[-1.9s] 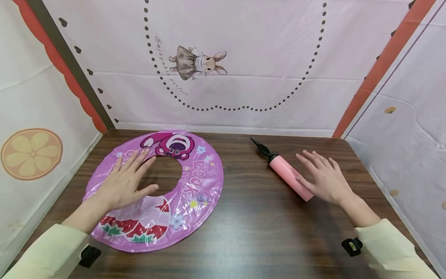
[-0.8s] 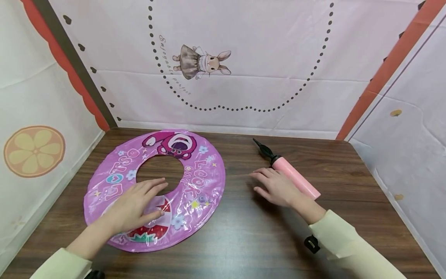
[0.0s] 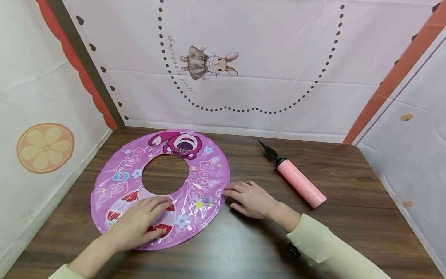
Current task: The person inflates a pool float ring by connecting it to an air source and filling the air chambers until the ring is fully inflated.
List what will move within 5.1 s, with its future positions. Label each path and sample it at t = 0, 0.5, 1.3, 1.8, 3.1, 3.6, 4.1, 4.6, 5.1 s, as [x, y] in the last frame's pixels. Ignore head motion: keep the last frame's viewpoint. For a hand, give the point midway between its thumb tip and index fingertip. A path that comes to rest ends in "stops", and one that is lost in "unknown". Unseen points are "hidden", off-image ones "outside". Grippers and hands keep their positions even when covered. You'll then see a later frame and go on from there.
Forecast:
purple inflatable swim ring: [160, 197] [162, 198] [176, 201] [179, 200] [174, 199] stops
left hand: [166, 218] [171, 222] [194, 225] [200, 224] [219, 190] [230, 186] stops
right hand: [224, 201] [225, 200] [238, 191] [241, 188] [276, 171] [296, 170] [301, 173] [297, 178] [298, 181]

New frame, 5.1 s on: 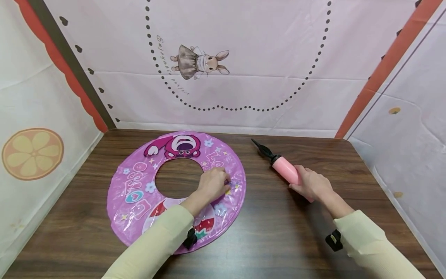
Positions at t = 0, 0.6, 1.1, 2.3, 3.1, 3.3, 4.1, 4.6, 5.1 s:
pink hand pump with black nozzle: [287, 171] [287, 169] [287, 176] [280, 182] [281, 185] [282, 184] [279, 181] stops
right hand: [291, 177] [298, 177] [303, 180] [297, 183] [298, 188] [299, 187] [295, 182] stops

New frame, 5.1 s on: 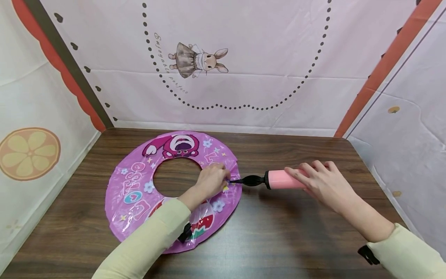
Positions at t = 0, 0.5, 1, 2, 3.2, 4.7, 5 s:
right hand: [293, 180] [292, 174] [290, 175] [287, 173] [289, 179] stops

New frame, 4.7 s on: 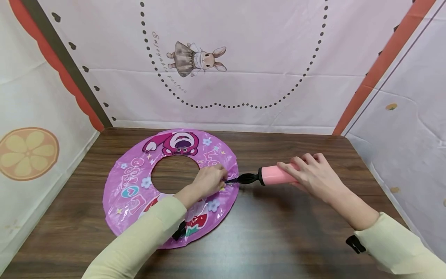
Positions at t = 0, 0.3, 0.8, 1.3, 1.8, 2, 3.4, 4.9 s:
pink hand pump with black nozzle: [272, 175] [273, 176] [273, 176] [273, 176] [287, 174] [313, 170] [277, 176] [292, 177]
left hand: [222, 183] [223, 183] [243, 179] [249, 179] stops
right hand: [285, 174] [285, 175] [286, 176] [288, 175] [303, 170] [333, 167] [292, 172] [315, 174]

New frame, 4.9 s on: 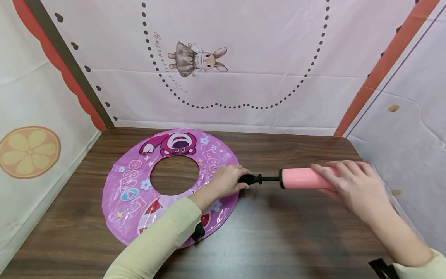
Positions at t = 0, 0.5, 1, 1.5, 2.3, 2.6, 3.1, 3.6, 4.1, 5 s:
pink hand pump with black nozzle: [293, 178] [288, 181] [274, 182] [319, 176] [273, 180] [302, 179] [279, 178] [279, 179] [313, 176] [292, 179]
right hand: [315, 175] [309, 179] [291, 181] [344, 175] [291, 179] [325, 178] [294, 177] [295, 177] [336, 175] [313, 178]

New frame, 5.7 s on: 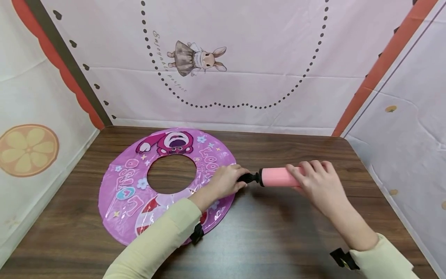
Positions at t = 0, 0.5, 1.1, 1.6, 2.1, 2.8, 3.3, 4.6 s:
pink hand pump with black nozzle: [273, 177] [285, 177] [303, 175] [272, 177] [300, 175] [273, 174] [282, 176] [279, 177]
right hand: [289, 175] [303, 177] [325, 173] [288, 177] [323, 175] [291, 174] [299, 176] [295, 178]

